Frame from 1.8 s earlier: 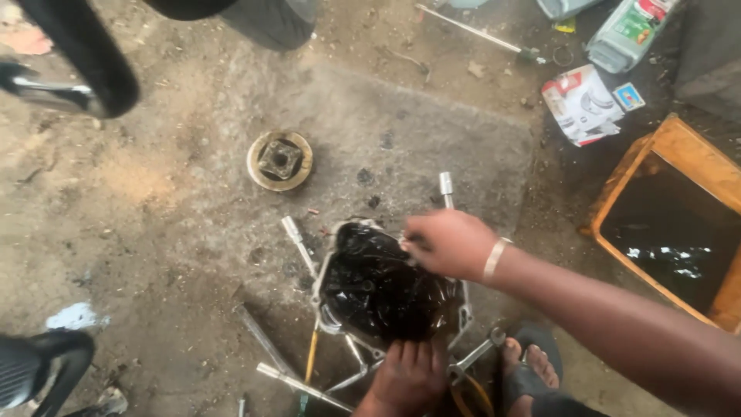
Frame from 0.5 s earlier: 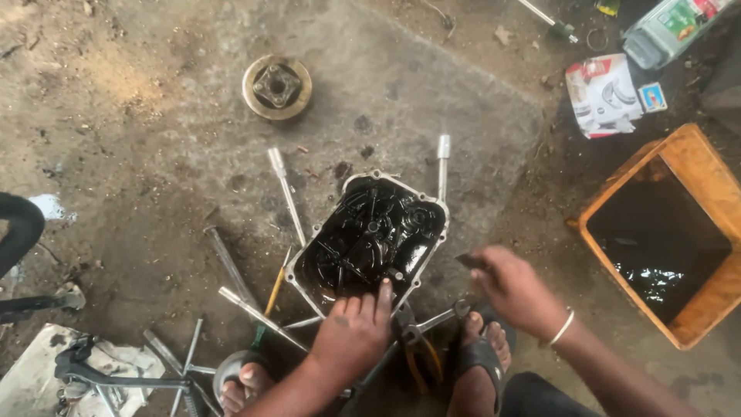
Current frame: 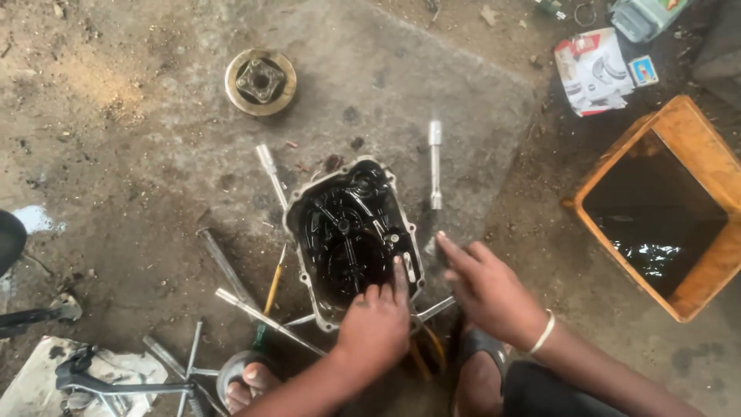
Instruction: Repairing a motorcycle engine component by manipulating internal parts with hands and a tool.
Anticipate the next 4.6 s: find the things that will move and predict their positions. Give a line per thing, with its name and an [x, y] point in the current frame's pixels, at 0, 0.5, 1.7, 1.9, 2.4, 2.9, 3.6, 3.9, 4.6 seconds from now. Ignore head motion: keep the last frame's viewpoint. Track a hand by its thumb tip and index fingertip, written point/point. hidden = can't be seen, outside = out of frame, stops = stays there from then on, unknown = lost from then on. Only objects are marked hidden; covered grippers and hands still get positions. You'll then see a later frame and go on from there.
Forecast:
left hand: [401, 319]/[393, 261] [407, 312]/[401, 262] [407, 308]/[399, 255] [409, 307]/[395, 251] [406, 310]/[393, 256] [410, 308]/[397, 256] [408, 305]/[399, 258] [407, 309]/[400, 262] [404, 314]/[398, 276]
right hand: [448, 276]/[440, 232] [433, 264]/[422, 238] [417, 257]/[418, 243] [420, 247]/[420, 232] [426, 248]/[424, 234] [427, 246]/[426, 234] [424, 241]/[424, 231] stops

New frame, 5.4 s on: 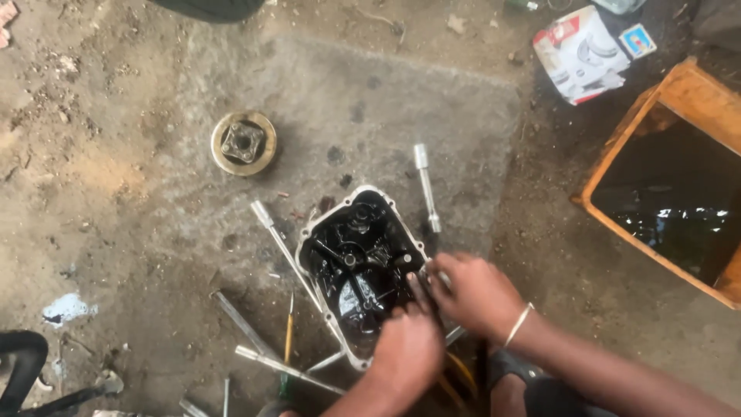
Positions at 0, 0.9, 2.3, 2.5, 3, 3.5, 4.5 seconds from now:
flat metal scraper blade: [440, 277] [444, 273] [421, 224] [434, 253] [432, 240] [423, 223] [402, 200]
left hand: [424, 337]/[413, 306] [422, 341]/[412, 305] [423, 340]/[415, 311] [424, 338]/[417, 318] [424, 338]/[416, 313] [426, 340]/[415, 294] [421, 341]/[408, 286]
right hand: [430, 273]/[431, 265] [433, 272]/[432, 260] [415, 230]/[416, 222] [424, 252]/[422, 243] [424, 243]/[422, 234] [416, 230]/[415, 222] [398, 209]/[400, 203]

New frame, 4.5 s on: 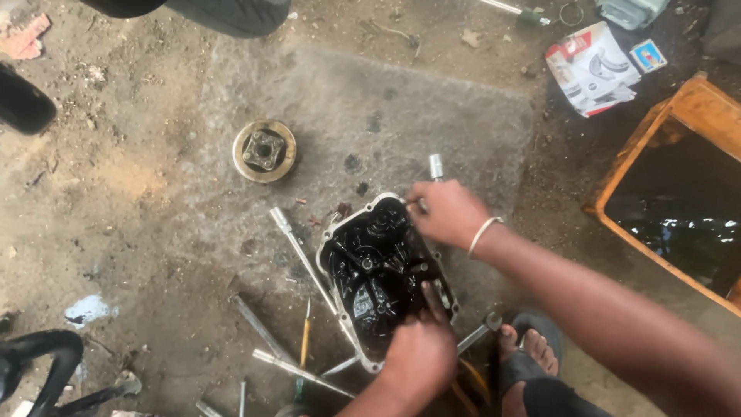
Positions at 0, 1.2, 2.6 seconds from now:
flat metal scraper blade: [418, 205] [428, 217] [424, 217]
left hand: [437, 346]/[424, 291] [440, 347]/[429, 317] [437, 351]/[425, 294]
right hand: [414, 214]/[416, 209] [425, 226]/[426, 221] [418, 225]/[420, 217]

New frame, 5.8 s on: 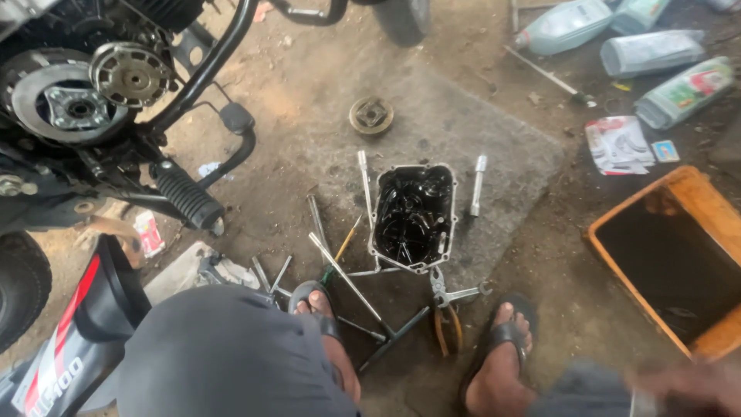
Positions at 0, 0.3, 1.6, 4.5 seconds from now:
oily metal engine cover: [413, 217] [413, 217] [414, 220] [412, 199]
flat metal scraper blade: hidden [492, 185] [428, 155] [509, 241]

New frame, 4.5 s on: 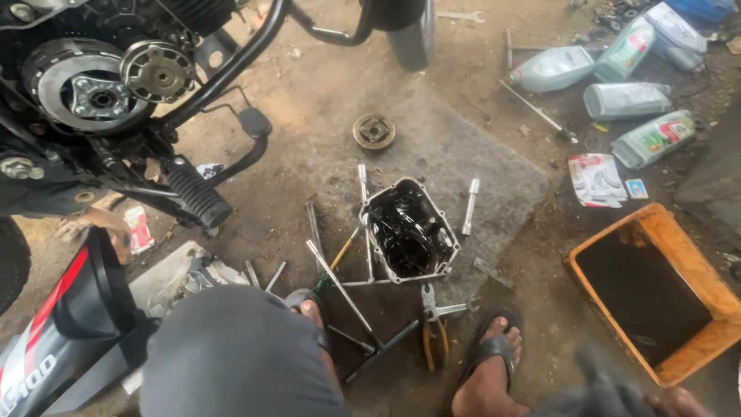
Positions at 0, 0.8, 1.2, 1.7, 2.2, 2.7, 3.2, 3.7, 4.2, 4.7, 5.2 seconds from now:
oily metal engine cover: [409, 231] [409, 231] [409, 231] [409, 231] [423, 215] [420, 223] [426, 222] [425, 225] [432, 231] [420, 223] [420, 225]
dark cloth rag: hidden [411, 251] [360, 251] [391, 192] [367, 208] [383, 190] [383, 235] [423, 259] [413, 280] [418, 266] [556, 276]

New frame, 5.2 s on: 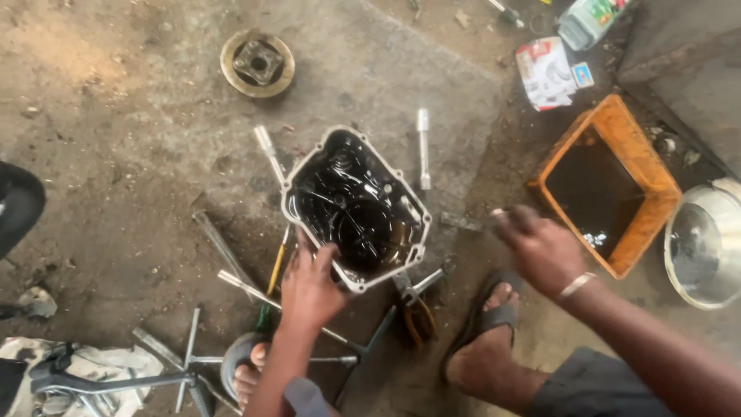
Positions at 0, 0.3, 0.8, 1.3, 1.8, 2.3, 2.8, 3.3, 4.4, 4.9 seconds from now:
oily metal engine cover: [355, 210] [365, 202] [361, 204] [364, 206] [366, 207] [364, 209] [368, 204] [372, 204] [368, 209] [372, 212]
dark cloth rag: [514, 225] [424, 269] [441, 237] [423, 251] [473, 176] [474, 293] [461, 313] [428, 320] [408, 144] [450, 276]
left hand: [357, 292]/[335, 247] [364, 281]/[329, 238] [360, 282]/[364, 278] [400, 284]/[399, 255] [386, 286]/[387, 270] [387, 283]/[392, 265] [389, 282]/[391, 266] [388, 284]/[392, 265] [396, 271]/[407, 242] [398, 274]/[406, 242]
right hand: [520, 255]/[498, 230] [430, 286]/[404, 270] [460, 255]/[427, 239] [438, 272]/[410, 251] [475, 183]/[455, 160] [473, 291]/[444, 276] [461, 313]/[433, 302] [438, 318]/[421, 296] [415, 162]/[401, 137] [448, 269]/[434, 257]

